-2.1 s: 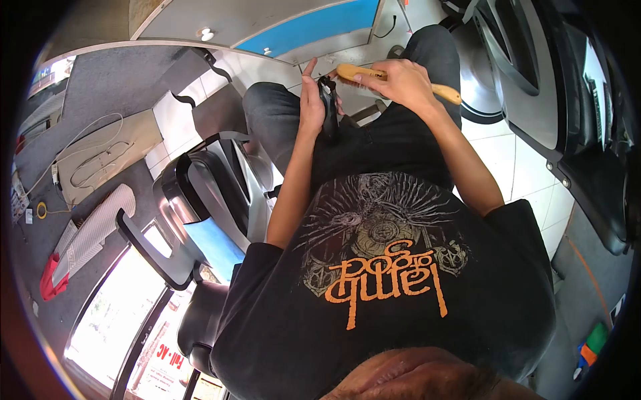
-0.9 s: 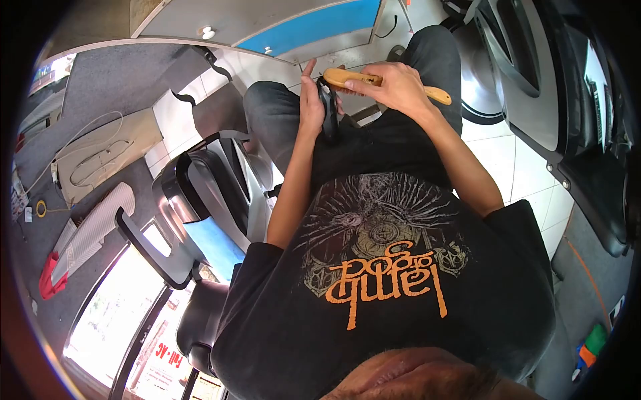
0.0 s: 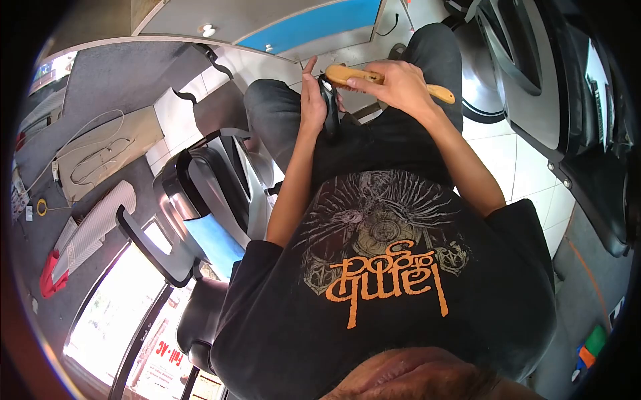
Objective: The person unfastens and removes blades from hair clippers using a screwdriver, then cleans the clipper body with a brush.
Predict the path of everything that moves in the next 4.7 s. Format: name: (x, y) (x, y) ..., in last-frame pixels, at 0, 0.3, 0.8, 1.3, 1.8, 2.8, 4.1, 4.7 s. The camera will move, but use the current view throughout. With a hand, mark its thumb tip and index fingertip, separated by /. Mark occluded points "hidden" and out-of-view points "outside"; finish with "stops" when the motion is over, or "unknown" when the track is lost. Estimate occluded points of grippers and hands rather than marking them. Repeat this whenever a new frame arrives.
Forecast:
black hair clipper: (330, 106) (332, 106) (341, 106) (339, 108) (338, 107) (331, 90) (329, 87) (335, 91)
wooden bristle brush: (387, 82) (390, 82) (404, 65) (397, 68) (398, 63) (362, 93) (407, 70) (393, 66)
left hand: (304, 73)/(316, 58) (309, 73)/(319, 58) (325, 75)/(324, 57) (325, 78)/(325, 56) (322, 78)/(323, 57) (276, 66)/(314, 38) (297, 61)/(332, 51) (312, 67)/(331, 60)
right hand: (352, 82)/(370, 77) (352, 82)/(372, 75) (360, 66)/(382, 65) (360, 72)/(379, 68) (364, 71)/(383, 64) (334, 110)/(350, 84) (376, 76)/(391, 55) (371, 71)/(380, 47)

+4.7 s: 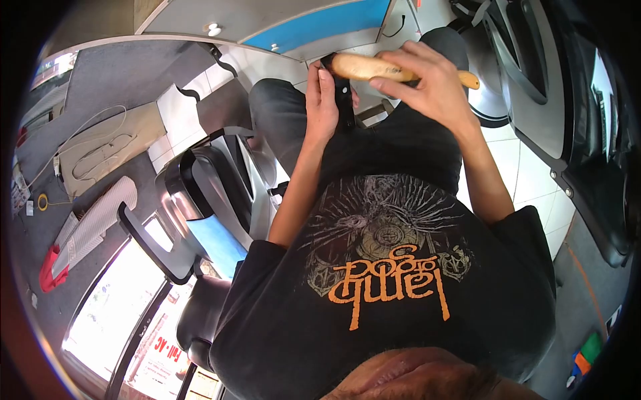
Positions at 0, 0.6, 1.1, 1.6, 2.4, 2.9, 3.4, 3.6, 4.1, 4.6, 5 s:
wooden bristle brush: (402, 72) (412, 72) (410, 73) (406, 72) (431, 65) (428, 76) (430, 67) stops
left hand: (320, 70)/(339, 63) (324, 72)/(329, 62) (331, 73)/(329, 60) (333, 74)/(330, 60) (365, 91)/(339, 69) (367, 93)/(343, 70) (371, 95)/(343, 67) (357, 94)/(339, 66) (346, 89)/(343, 65) (356, 91)/(341, 63) (360, 90)/(340, 61)
right hand: (380, 77)/(390, 52) (382, 77)/(393, 59) (377, 75)/(389, 60) (375, 78)/(384, 62) (396, 71)/(408, 51) (393, 82)/(404, 58) (394, 74)/(406, 54) (394, 75)/(401, 55) (401, 77)/(407, 52) (405, 80)/(407, 53) (402, 83)/(404, 54)

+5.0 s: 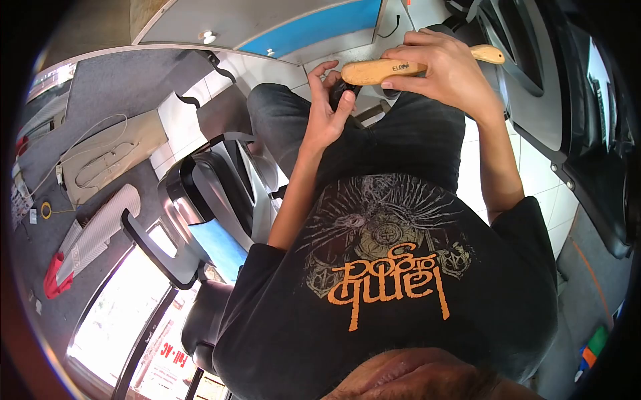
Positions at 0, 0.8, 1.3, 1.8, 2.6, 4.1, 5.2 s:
wooden bristle brush: (421, 65) (426, 59) (418, 66) (421, 63) (413, 86) (406, 73) (419, 63)
left hand: (353, 90)/(333, 63) (355, 87)/(331, 62) (360, 89)/(326, 61) (364, 89)/(324, 60) (362, 86)/(323, 61) (368, 86)/(326, 61) (330, 79)/(327, 58)
right hand: (393, 81)/(394, 53) (391, 73)/(394, 49) (385, 75)/(391, 50) (383, 68)/(394, 49) (379, 85)/(376, 64) (377, 69)/(372, 46) (391, 64)/(387, 44)

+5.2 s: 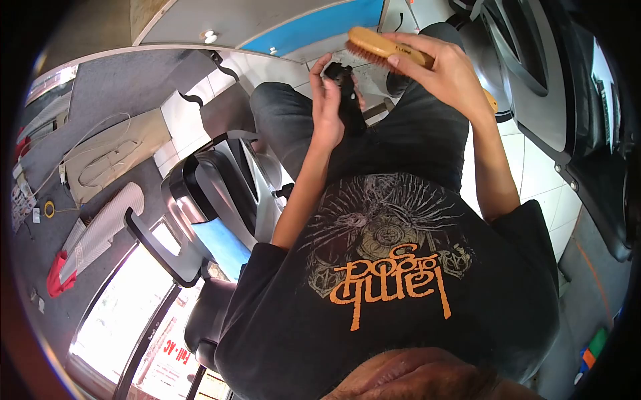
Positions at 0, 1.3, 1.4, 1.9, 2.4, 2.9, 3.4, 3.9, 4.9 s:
black hair clipper: (346, 98) (343, 96) (343, 95) (340, 100) (337, 97) (332, 106) (337, 100) (341, 88) (341, 86)
wooden bristle brush: (422, 62) (403, 76) (409, 68) (398, 76) (413, 64) (404, 72) (421, 76) (432, 66) (432, 67)
left hand: (332, 79)/(330, 57) (319, 73)/(318, 57) (319, 72)/(320, 56) (308, 76)/(321, 60) (299, 76)/(334, 62) (293, 77)/(342, 61) (342, 88)/(335, 50) (366, 92)/(326, 51) (365, 90)/(325, 54)
right hand: (393, 63)/(390, 43) (379, 77)/(372, 54) (381, 73)/(374, 51) (376, 79)/(369, 55) (382, 67)/(380, 45) (379, 78)/(372, 52) (395, 83)/(387, 59) (401, 72)/(396, 49) (400, 73)/(396, 49)

